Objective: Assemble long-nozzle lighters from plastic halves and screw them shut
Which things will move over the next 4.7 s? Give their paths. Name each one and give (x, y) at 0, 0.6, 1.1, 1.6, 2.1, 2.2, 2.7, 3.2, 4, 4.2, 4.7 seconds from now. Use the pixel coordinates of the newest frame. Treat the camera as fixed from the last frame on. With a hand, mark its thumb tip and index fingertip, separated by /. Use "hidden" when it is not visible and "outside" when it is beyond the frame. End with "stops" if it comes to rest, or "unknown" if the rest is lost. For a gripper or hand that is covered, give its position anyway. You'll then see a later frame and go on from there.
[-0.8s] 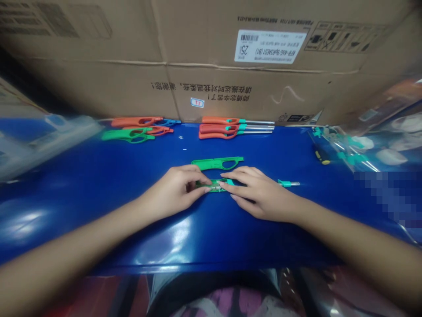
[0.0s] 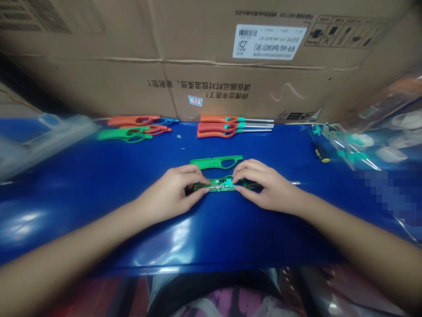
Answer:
green plastic lighter cover half: (216, 162) (216, 162) (216, 162) (216, 162) (216, 162) (216, 162) (216, 162) (216, 162) (230, 166) stops
left hand: (208, 189)/(214, 187) (210, 192)/(227, 188) (210, 192)/(228, 190) (210, 192)/(228, 190) (211, 192)/(228, 189) (211, 192)/(228, 189) (210, 191)/(229, 189) (210, 192)/(228, 189) (205, 189)/(206, 189) stops
right hand: (238, 186)/(233, 186) (237, 188)/(233, 189) (240, 187)/(235, 188) (241, 187)/(239, 189) (244, 185)/(241, 187) (244, 187)/(241, 187) (242, 190)/(237, 187) (241, 192)/(233, 187) (250, 172)/(249, 169) (248, 171)/(249, 169) (242, 185)/(242, 186)

